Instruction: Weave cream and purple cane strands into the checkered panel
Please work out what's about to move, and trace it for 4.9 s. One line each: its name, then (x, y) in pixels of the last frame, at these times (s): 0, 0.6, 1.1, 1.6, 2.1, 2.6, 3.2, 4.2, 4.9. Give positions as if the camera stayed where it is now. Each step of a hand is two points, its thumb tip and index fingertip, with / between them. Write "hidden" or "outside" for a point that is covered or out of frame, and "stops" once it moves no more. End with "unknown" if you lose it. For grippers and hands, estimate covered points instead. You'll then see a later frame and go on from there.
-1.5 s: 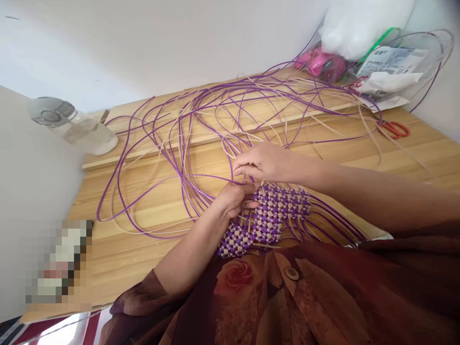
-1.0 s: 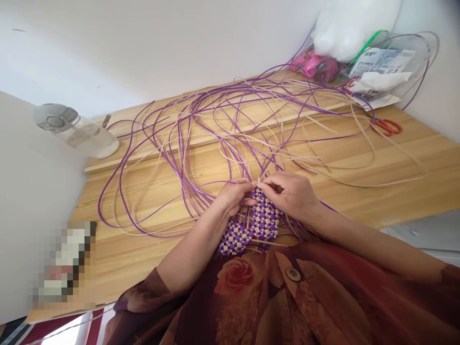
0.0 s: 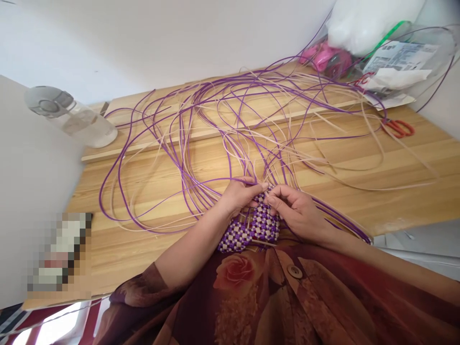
purple and cream checkered woven panel: (260, 221) (262, 220) (265, 214) stops
cream cane strand: (265, 191) (270, 193) (266, 183) (263, 173) (264, 166) (264, 170) (257, 169) (256, 177) (268, 172)
left hand: (269, 184)/(261, 189) (267, 180)/(259, 190) (270, 178)/(257, 188) (272, 182)/(261, 186) (273, 183)/(263, 184) (274, 180)/(262, 187) (268, 179)/(262, 184) (268, 181)/(261, 183) (267, 181)/(261, 178)
right hand: (268, 197)/(272, 206) (269, 186)/(273, 195) unknown

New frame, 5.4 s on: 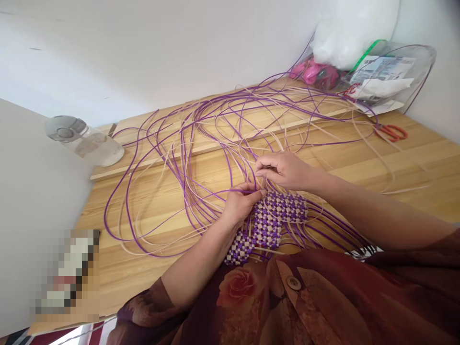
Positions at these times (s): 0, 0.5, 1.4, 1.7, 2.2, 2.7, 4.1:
cream cane strand: (261, 177) (266, 181) (270, 187) (272, 188) (274, 187) (272, 191) (275, 176)
right hand: (257, 172)/(259, 176) (274, 190)/(282, 193) (272, 186)/(281, 194) (275, 192)/(285, 196) (280, 187)/(283, 190) (286, 191)/(280, 192) (283, 182)/(284, 187)

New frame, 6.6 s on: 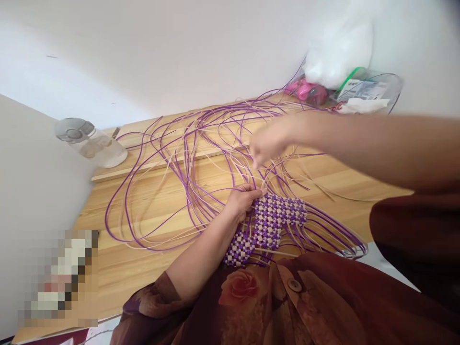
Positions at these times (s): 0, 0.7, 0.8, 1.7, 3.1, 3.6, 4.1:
cream cane strand: (262, 178) (241, 187) (240, 187) (274, 196) (273, 204) (270, 168) (315, 126)
left hand: (269, 190)/(257, 195) (268, 186)/(258, 189) (267, 186)/(258, 188) (270, 186)/(258, 197) (270, 188)/(262, 197) (270, 190)/(262, 197) (273, 198)/(267, 198)
right hand: (252, 168)/(254, 161) (248, 187)/(251, 194) (246, 185)/(248, 191) (281, 202)/(281, 206) (271, 190)/(273, 197) (276, 154)/(276, 155) (362, 68)/(343, 100)

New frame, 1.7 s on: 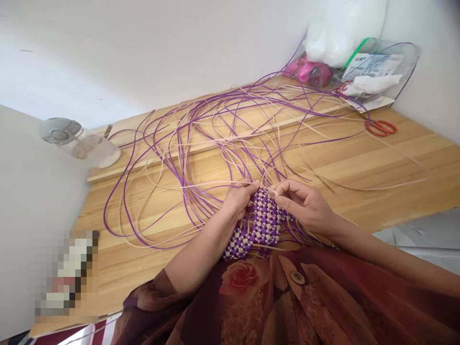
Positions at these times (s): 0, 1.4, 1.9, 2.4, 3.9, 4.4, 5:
cream cane strand: (270, 191) (270, 198) (268, 160) (316, 112) hidden hidden hidden
left hand: (267, 180)/(255, 192) (267, 182)/(259, 191) (267, 184)/(259, 191) (270, 193)/(264, 192) (270, 190)/(255, 188) (269, 191)/(256, 189) (266, 193)/(260, 194)
right hand: (277, 197)/(278, 201) (269, 184)/(271, 191) (274, 145)/(274, 146) (371, 39)/(348, 79) unknown

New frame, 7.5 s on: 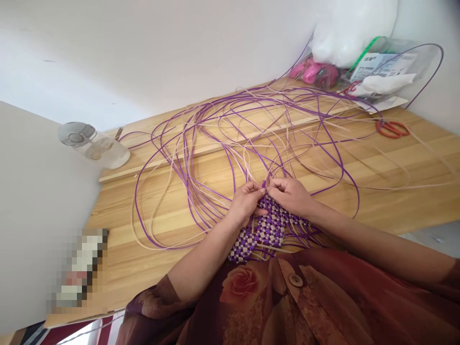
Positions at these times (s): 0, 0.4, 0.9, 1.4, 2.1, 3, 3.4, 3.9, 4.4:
purple cane strand: (265, 185) (267, 187) (272, 195) (265, 187) (262, 181) (265, 181) (263, 178) (264, 183) (256, 183)
right hand: (268, 188)/(277, 196) (271, 190)/(280, 199) (284, 212)/(286, 217) (284, 196)/(275, 198) (265, 177)/(266, 180) (264, 183)/(270, 182) (265, 178)/(260, 179) (268, 186)/(266, 182) (256, 183)/(260, 187)

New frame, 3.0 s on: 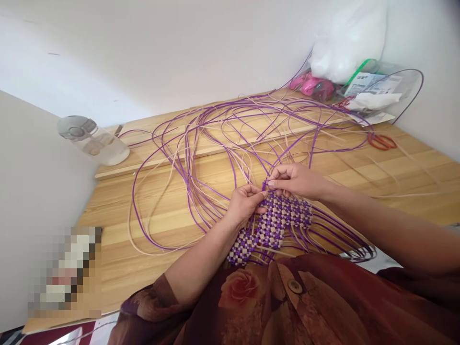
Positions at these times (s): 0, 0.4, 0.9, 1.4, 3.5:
right hand: (265, 186)/(271, 185) (267, 181)/(261, 181) (268, 188)/(266, 185) (257, 185)/(261, 189) unknown

